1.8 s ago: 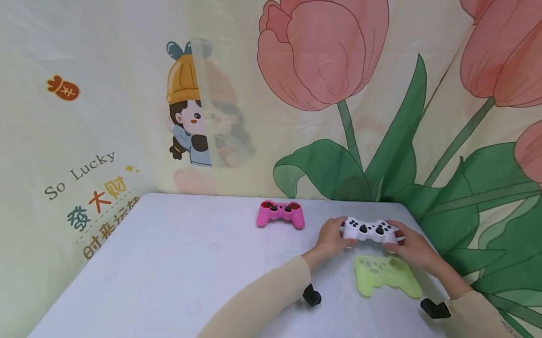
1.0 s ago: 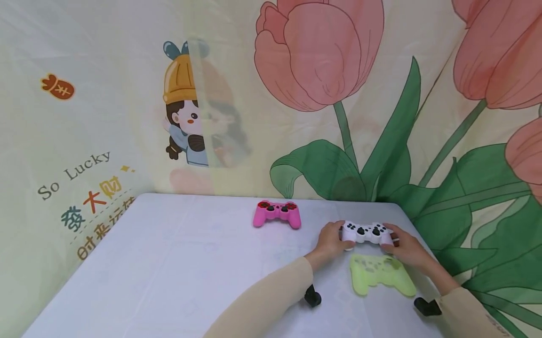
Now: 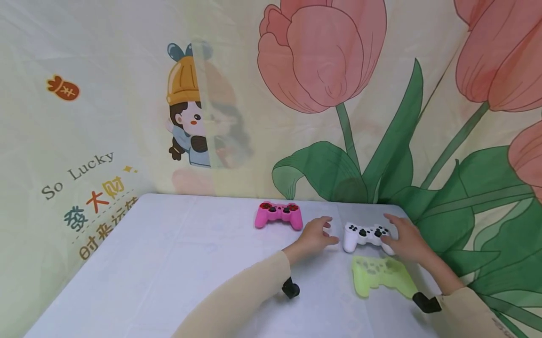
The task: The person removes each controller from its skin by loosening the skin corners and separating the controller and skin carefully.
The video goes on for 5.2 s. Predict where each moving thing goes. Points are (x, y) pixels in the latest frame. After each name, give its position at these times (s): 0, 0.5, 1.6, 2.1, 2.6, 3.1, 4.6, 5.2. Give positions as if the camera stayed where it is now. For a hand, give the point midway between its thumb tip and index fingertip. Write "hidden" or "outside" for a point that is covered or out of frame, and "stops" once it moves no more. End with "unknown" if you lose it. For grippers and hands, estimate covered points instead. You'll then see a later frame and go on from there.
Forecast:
left hand: (334, 230) (302, 220) (258, 209) (261, 211) (263, 212) (263, 212) (263, 216) (260, 223)
right hand: (382, 227) (354, 219) (299, 211) (293, 212) (293, 213) (293, 214) (292, 218) (293, 225)

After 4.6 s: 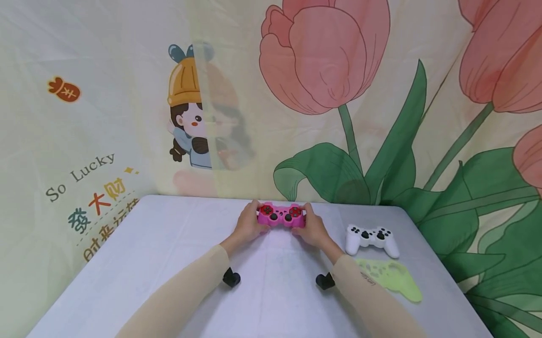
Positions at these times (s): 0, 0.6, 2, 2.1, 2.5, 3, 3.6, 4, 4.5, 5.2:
red game controller with pink silicone skin: (281, 216) (279, 222) (280, 252) (279, 252) (279, 255) (278, 255) (277, 257) stops
left hand: (265, 218) (262, 225) (260, 251) (259, 252) (257, 253) (257, 253) (255, 253) (257, 253) (259, 252) (263, 254)
right hand: (294, 220) (295, 227) (299, 253) (298, 254) (297, 256) (298, 256) (298, 257) (296, 257) (293, 255) (291, 254)

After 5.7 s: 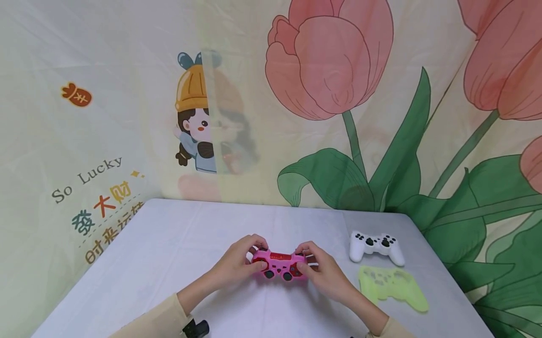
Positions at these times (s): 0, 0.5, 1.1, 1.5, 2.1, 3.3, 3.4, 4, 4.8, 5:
left hand: (264, 258) (264, 260) (265, 263) (266, 265) (266, 270) stops

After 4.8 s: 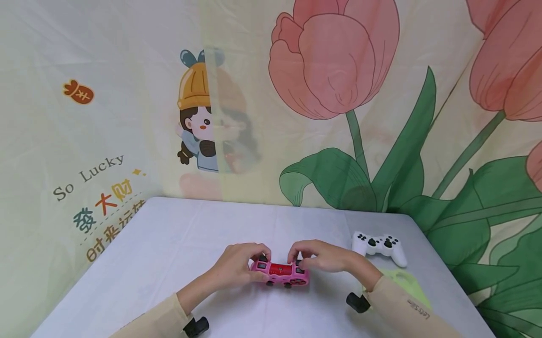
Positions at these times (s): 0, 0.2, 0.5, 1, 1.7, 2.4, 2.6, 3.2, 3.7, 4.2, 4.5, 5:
left hand: (267, 272) (267, 273) (266, 273) (266, 272) (267, 269) (271, 265) stops
right hand: (293, 265) (295, 264) (298, 263) (294, 264) (300, 254) (308, 259) (308, 260) (308, 259) (306, 259) (299, 260) stops

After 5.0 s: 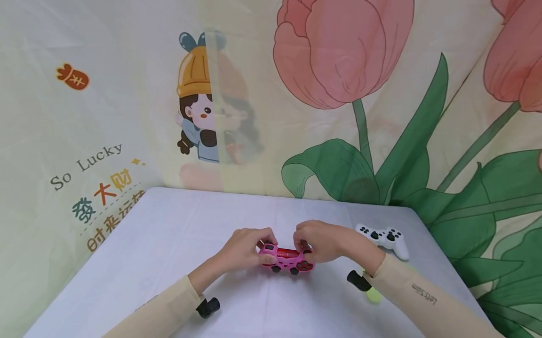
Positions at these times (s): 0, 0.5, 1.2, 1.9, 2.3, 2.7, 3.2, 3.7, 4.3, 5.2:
left hand: (273, 256) (274, 255) (275, 255) (274, 253) (275, 249) (277, 246) stops
right hand: (302, 257) (303, 257) (304, 253) (308, 253) (314, 258) (315, 256) (314, 254) (314, 253) (313, 251) (319, 262)

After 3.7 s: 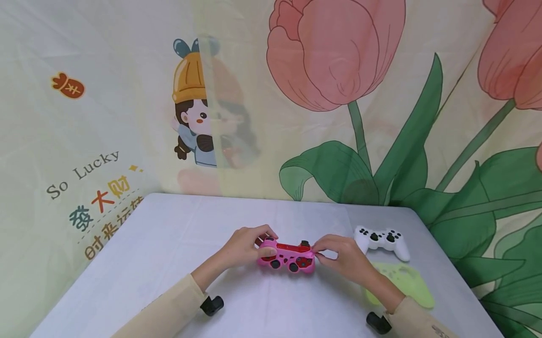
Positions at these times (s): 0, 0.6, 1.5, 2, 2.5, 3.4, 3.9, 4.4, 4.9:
right hand: (313, 256) (312, 254) (318, 265) (318, 269) (316, 267) (300, 248) (290, 253) (290, 254) (293, 258)

